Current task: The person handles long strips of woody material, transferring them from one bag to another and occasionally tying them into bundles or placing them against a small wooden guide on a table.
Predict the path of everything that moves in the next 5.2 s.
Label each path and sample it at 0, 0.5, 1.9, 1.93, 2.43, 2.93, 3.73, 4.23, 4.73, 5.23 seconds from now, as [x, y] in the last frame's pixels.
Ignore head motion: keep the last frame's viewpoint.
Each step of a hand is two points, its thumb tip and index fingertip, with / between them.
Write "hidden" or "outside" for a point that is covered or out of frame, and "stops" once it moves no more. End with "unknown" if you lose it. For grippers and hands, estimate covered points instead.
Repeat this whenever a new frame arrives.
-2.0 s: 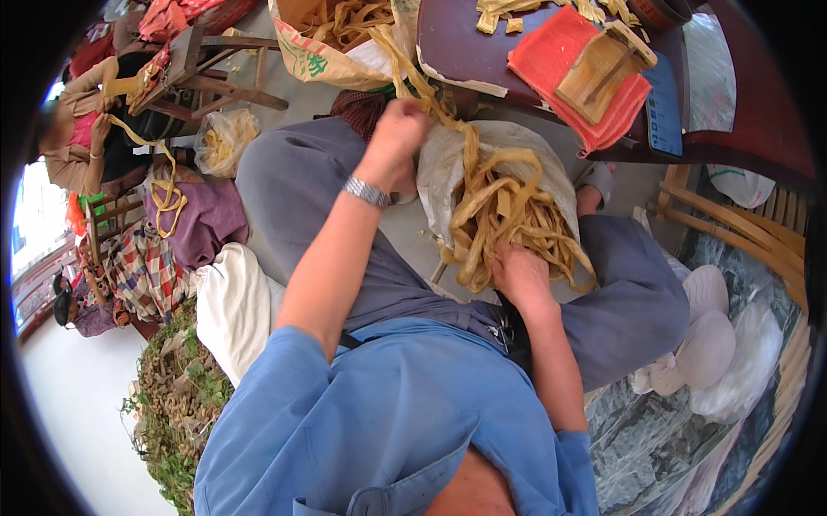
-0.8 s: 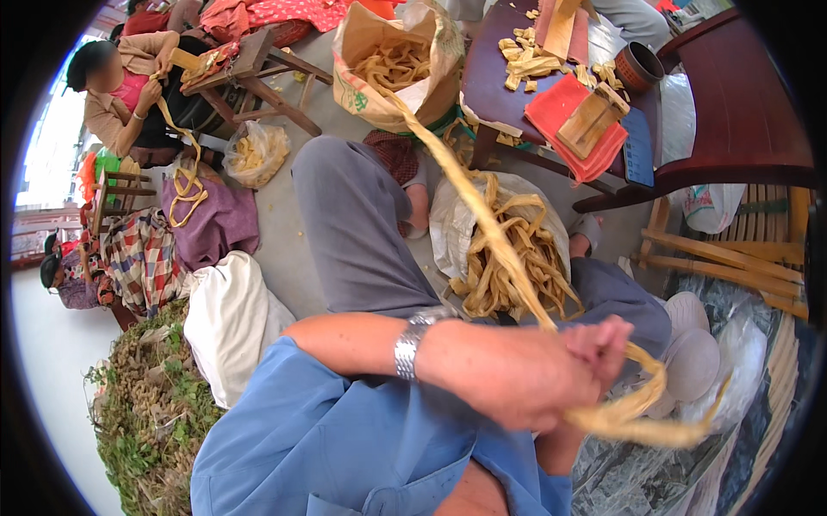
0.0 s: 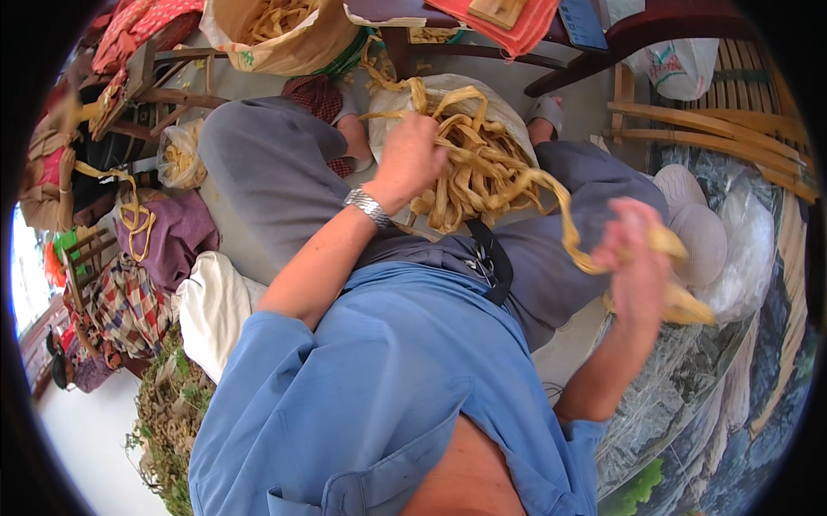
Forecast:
white woven sack of strips: [452, 148] [453, 150] [460, 134] [461, 134] [477, 126] [482, 126] [483, 127] [505, 133] stops
long yellow fibrous strip: [566, 219] [574, 193] [610, 171] [610, 172] [628, 161] [603, 149] [373, 250] [520, 223] [522, 225] [540, 167]
tangled bunch of yellow strips: hidden hidden hidden hidden hidden hidden hidden [415, 126] [406, 152] [422, 168]
left hand: [443, 150]/[434, 132] [431, 160]/[413, 141] [360, 121]/[365, 110] [365, 124]/[369, 114] [366, 137]/[370, 127] [433, 92]/[453, 68] [393, 77]/[411, 62] [399, 103]/[388, 87] [410, 179]/[395, 161] [427, 200]/[413, 195]
right hand: [635, 220]/[624, 208] [493, 167]/[497, 170] [553, 125]/[560, 139] [551, 129]/[558, 142] [571, 115]/[575, 131] [559, 143]/[556, 156] [345, 346]/[347, 311] [503, 175]/[522, 186] [529, 234]/[552, 220] [529, 184]/[521, 195]

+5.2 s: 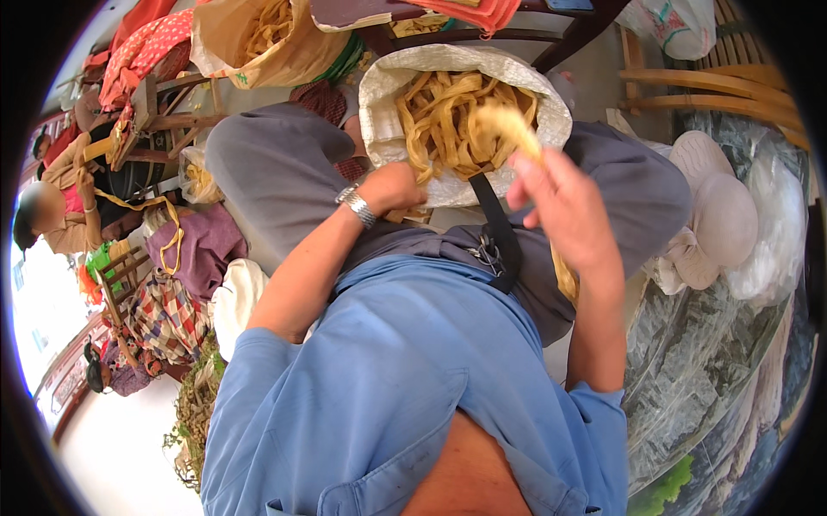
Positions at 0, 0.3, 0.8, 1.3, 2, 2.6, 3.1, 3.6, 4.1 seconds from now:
beige sack with green print: [265, 39] [265, 39] [265, 39] [265, 39] [265, 39] [265, 39] [265, 39] [277, 27] [289, 42]
long yellow fibrous strip: [527, 144] [518, 177] [510, 204] [511, 186] [538, 132] stops
tangled bunch of yellow strips: [421, 161] [436, 108] [441, 125] [437, 118] hidden hidden hidden hidden hidden
left hand: [430, 193]/[418, 189] [401, 40]/[405, 51] [423, 163]/[412, 135] [401, 130]/[396, 150] [200, 85]/[192, 85] [290, 38]/[267, 45] [267, 23]/[258, 11] [234, 46]/[226, 39] [328, 44]/[332, 47]
right hand: [517, 165]/[514, 177] [510, 90]/[489, 101] [474, 139]/[482, 148] [468, 133]/[476, 118] [497, 141]/[512, 117] [377, 148]/[375, 126] [329, 63]/[344, 52] [325, 2]/outside [315, 20]/[324, 12]

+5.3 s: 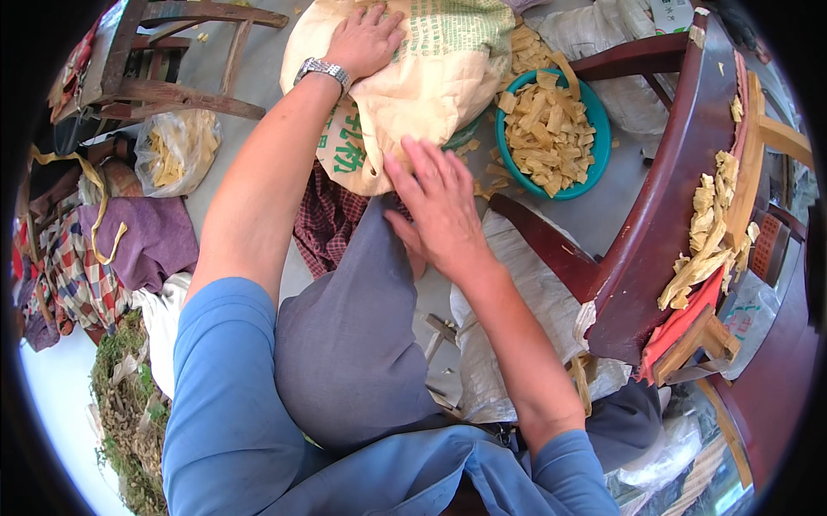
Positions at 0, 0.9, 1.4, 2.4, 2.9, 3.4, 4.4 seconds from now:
beige sack with green print: [401, 84] [391, 81] [419, 35] [445, 100] stops
dark red checked cloth: [329, 219] [349, 184] [198, 183] [435, 125] outside stops
long yellow fibrous strip: [580, 384] [580, 384] [580, 384] [580, 384] [548, 387] [598, 439] outside
left hand: [397, 33]/[399, 15] [330, 199]/[303, 174] [94, 230]/[94, 160] [432, 166]/[430, 152] [510, 475]/[518, 452] [517, 476]/[520, 456] unknown
right hand: [393, 212]/[384, 156] [401, 86]/[425, 68] [414, 104]/[435, 86] [473, 406]/[479, 380] [558, 384]/[572, 372] [605, 440]/[608, 429] [480, 465]/[467, 451]

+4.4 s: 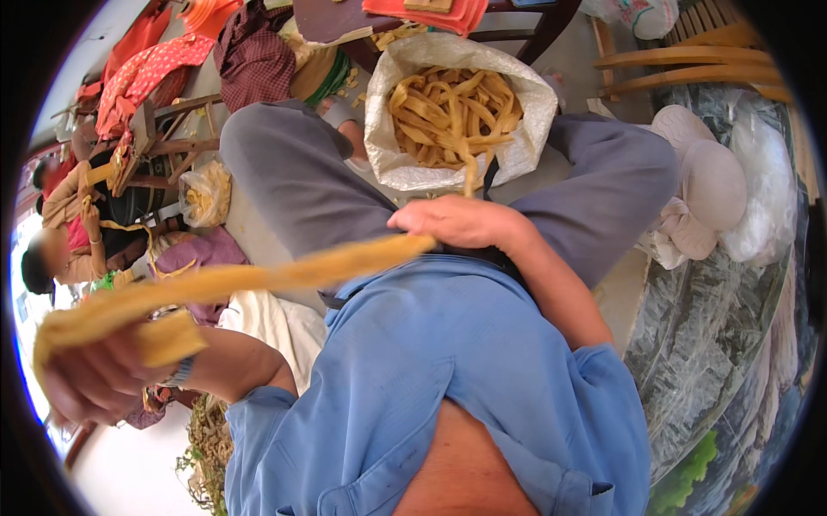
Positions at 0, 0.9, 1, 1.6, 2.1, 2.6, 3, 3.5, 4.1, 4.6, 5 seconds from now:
long yellow fibrous strip: [284, 275] outside [438, 20] [355, 130] [379, 121] [402, 171] [425, 186] [432, 175] [432, 175] [428, 192] [434, 172]
left hand: [67, 403]/[92, 406] [114, 187]/[132, 187] [129, 199]/[151, 203] [347, 141]/[394, 172] [372, 105]/[419, 120] [401, 128]/[437, 118] [445, 157]/[469, 155] [435, 221]/[433, 223] [434, 206]/[438, 201] [414, 187]/[442, 159] [421, 180]/[436, 162]

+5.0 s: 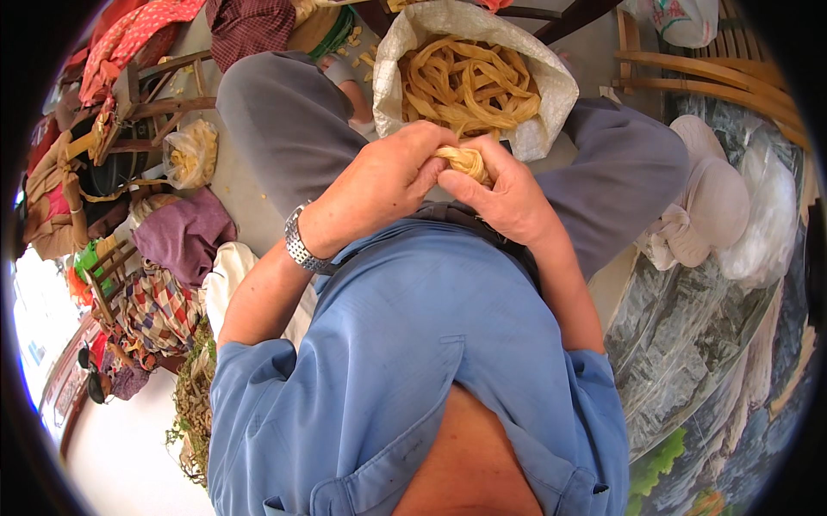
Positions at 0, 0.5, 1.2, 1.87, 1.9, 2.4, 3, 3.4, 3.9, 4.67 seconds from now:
long yellow fibrous strip: [463, 163] [462, 122] [444, 120] [448, 144] [449, 151] [457, 283] [481, 14] outside outside [449, 141]
left hand: [438, 161]/[457, 143] [448, 125]/[452, 115] [402, 96]/[408, 101] [442, 171]/[455, 116] [446, 174]/[459, 124] [428, 300]/[411, 284] [450, 14]/[454, 6] outside outside [437, 78]/[470, 119]
right hand: [450, 168]/[454, 160] [490, 106]/[474, 124] [496, 101]/[465, 115] [464, 158]/[466, 147] [460, 160]/[461, 147] [473, 299]/[509, 287] [518, 41]/[524, 32] outside outside [474, 128]/[459, 107]

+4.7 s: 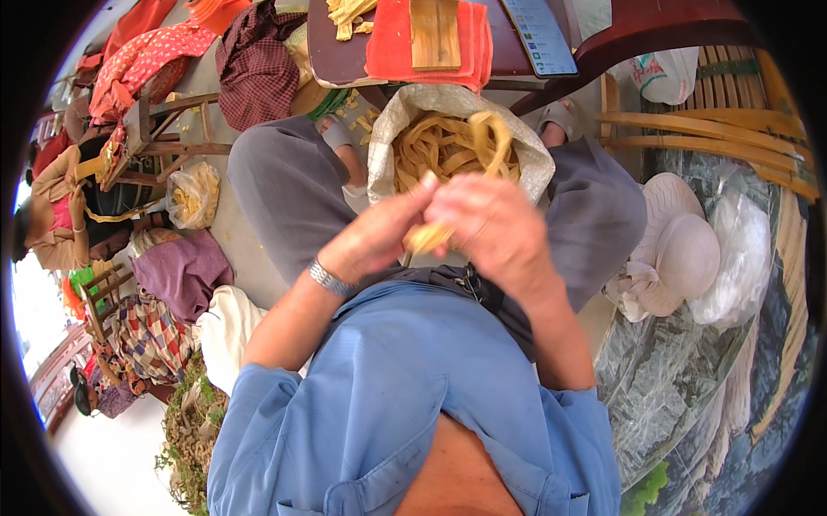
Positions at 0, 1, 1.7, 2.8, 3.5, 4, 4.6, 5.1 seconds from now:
long yellow fibrous strip: [433, 235] [431, 236] [449, 219] [428, 226] [492, 276] [431, 274] [449, 43] [468, 97]
left hand: [425, 172]/[452, 209] [411, 235]/[432, 215] [435, 217]/[438, 198] [399, 225]/[397, 211] [445, 344]/[429, 332] [407, 286]/[403, 274] [427, 35]/[423, 30] [406, 95]/[404, 87]
right hand: [454, 227]/[441, 212] [444, 220]/[435, 234] [460, 217]/[453, 219] [450, 236]/[452, 231] [447, 341]/[472, 334] [444, 297]/[470, 286] [481, 56]/[472, 45] [478, 111]/[479, 100]

